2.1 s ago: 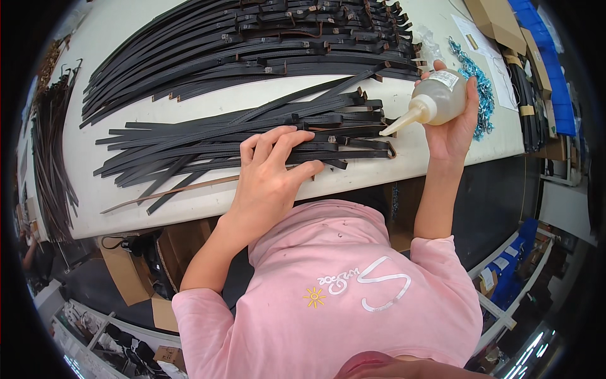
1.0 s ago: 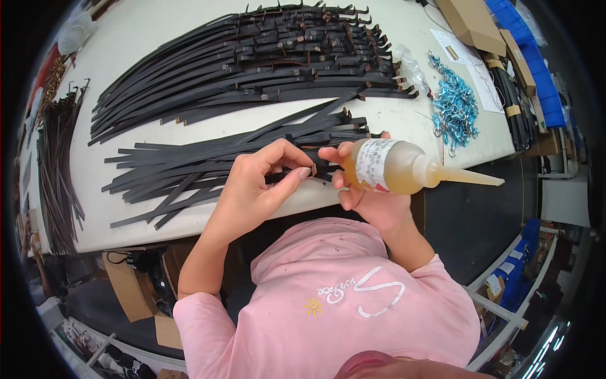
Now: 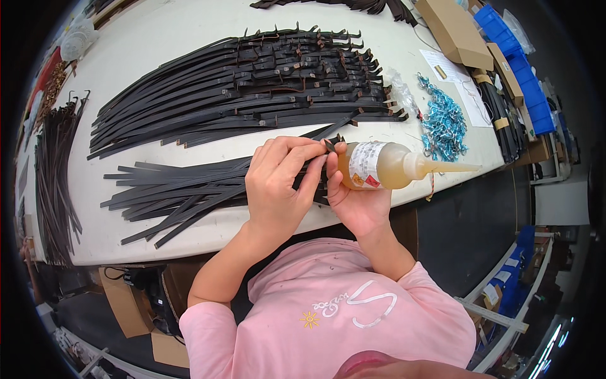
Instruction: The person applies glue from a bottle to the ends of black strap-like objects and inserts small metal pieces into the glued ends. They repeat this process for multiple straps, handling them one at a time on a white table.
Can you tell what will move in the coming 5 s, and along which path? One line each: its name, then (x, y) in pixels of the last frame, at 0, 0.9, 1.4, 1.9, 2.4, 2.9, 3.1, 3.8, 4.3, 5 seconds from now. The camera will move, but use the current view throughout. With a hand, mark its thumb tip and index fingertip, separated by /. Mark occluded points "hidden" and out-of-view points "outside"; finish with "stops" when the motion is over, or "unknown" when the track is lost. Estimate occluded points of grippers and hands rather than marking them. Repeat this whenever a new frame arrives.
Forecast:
translucent glue bottle with nozzle: (381, 165) (378, 163) (380, 157) (389, 167) (429, 168) (433, 160) stops
black leather strap with brown underside: (237, 192) (231, 193) (221, 180) (235, 182) (238, 189) (239, 191) (244, 192) (244, 192) (239, 193) (239, 193)
left hand: (314, 158)/(318, 149) (308, 152)/(311, 144) (311, 157)/(319, 143) (317, 170)/(327, 157) (313, 173)/(317, 156) (316, 185)/(318, 171) (318, 186)/(319, 173) (317, 182)/(320, 169) stops
right hand: (387, 152)/(345, 142) (386, 146)/(341, 142) (384, 146)/(342, 141) (392, 155)/(351, 151) (441, 137)/(421, 136) (374, 175)/(377, 149) (347, 185)/(352, 175) (348, 179)/(353, 170) (375, 180)/(379, 185) (362, 179)/(366, 179)

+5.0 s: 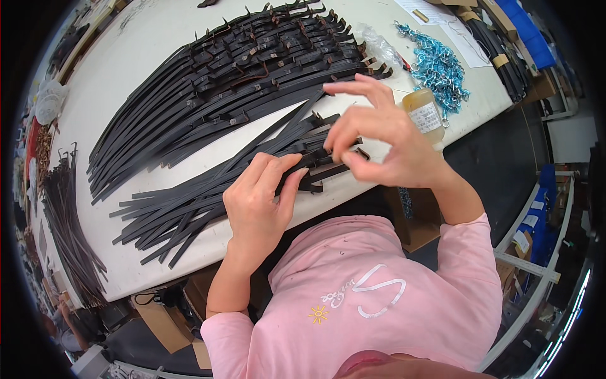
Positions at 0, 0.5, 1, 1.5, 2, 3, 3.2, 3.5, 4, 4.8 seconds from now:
left hand: (297, 171)/(295, 158) (303, 173)/(299, 162) (296, 169)/(294, 157) (311, 169)/(304, 149) (311, 161)/(307, 146) (309, 168)/(303, 157) stops
right hand: (345, 157)/(349, 157) (325, 154)/(329, 153) (355, 164)/(362, 162) (330, 149)/(325, 143) (322, 150)/(318, 145) (329, 152)/(323, 149) (329, 153)/(324, 147) (318, 162)/(317, 156) (320, 161)/(317, 158) (319, 158)/(325, 168)

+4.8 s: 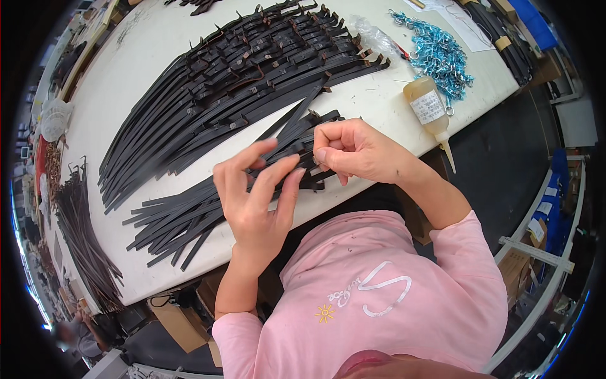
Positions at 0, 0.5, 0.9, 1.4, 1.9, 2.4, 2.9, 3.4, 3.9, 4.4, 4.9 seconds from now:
black leather strap with brown underside: (223, 208) (224, 210) (226, 208) (223, 209) (223, 210) (225, 210) (220, 212) (212, 232) (218, 234) (216, 231) (224, 232)
left hand: (296, 172)/(296, 156) (291, 171)/(293, 162) (290, 170)/(294, 161) (298, 190)/(298, 169) (287, 164)/(290, 155) (286, 169)/(290, 163) (289, 176)/(282, 161) (267, 181)/(274, 170) (260, 177)/(275, 176) (256, 169)/(273, 170) (282, 171)/(287, 173)
right hand: (316, 157)/(323, 166) (303, 156)/(310, 164) (300, 152)/(309, 162) (307, 144)/(311, 156) (301, 150)/(305, 159) (297, 144)/(305, 155) (302, 145)/(308, 157) (281, 174)/(262, 155) (269, 144)/(273, 163) (278, 137)/(278, 160) (290, 156)/(292, 159)

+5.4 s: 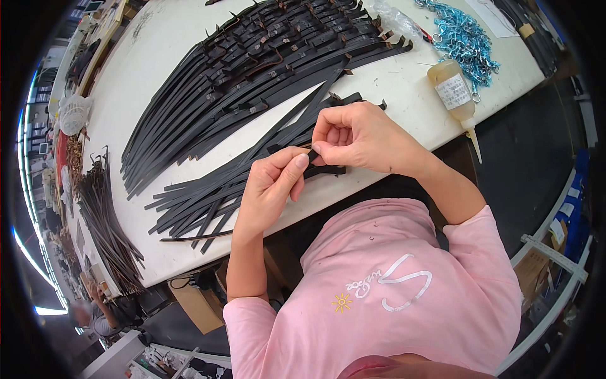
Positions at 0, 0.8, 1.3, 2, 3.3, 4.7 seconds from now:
black leather strap with brown underside: (243, 214) (245, 212) (245, 214) (242, 210) (232, 197) (233, 194)
left hand: (303, 155)/(318, 160) (311, 154)/(327, 161) (313, 156)/(324, 156) (308, 149)/(320, 154) (300, 149)/(299, 149) (311, 158)/(312, 143)
right hand: (320, 150)/(325, 148) (332, 153)/(331, 146) (331, 151)/(328, 145) (323, 135)/(325, 131) (308, 145)/(319, 149) (327, 131)/(333, 138)

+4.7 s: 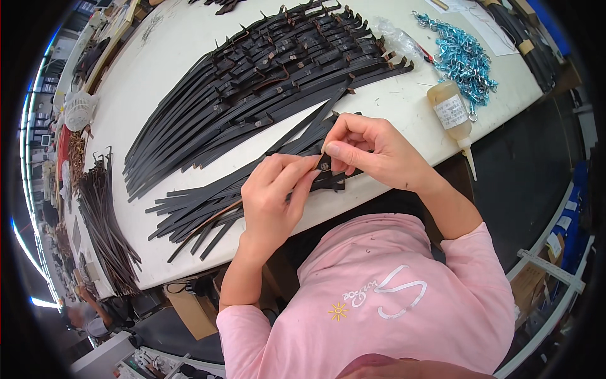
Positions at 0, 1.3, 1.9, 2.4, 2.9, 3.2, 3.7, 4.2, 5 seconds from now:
black leather strap with brown underside: (237, 205) (251, 212) (240, 221) (235, 218) (238, 217) (231, 214) (238, 215) stops
left hand: (312, 173)/(313, 160) (311, 166)/(313, 153) (298, 157)/(307, 153) (299, 164)/(311, 169) (309, 171)/(314, 175) (304, 166)/(314, 172) (311, 164)/(321, 173) (309, 162)/(317, 173) (311, 167)/(321, 171)
right hand: (328, 148)/(334, 155) (328, 154)/(330, 149) (337, 167)/(335, 164) (328, 156)/(323, 149) (329, 168)/(330, 164) (330, 159)/(328, 155) (330, 169)/(335, 165) (334, 155)/(336, 152) (336, 160)/(335, 156)

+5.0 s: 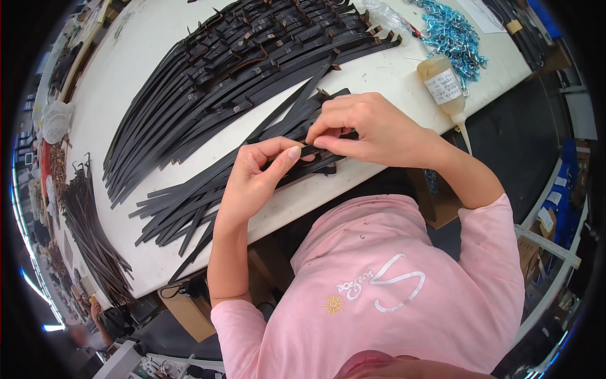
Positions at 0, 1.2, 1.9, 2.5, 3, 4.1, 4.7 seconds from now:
right hand: (325, 141)/(324, 137) (318, 146)/(323, 141) (324, 148)/(319, 141) (340, 143)/(339, 138) (325, 150)/(322, 144) (333, 144)/(330, 140) (359, 169)/(370, 181)

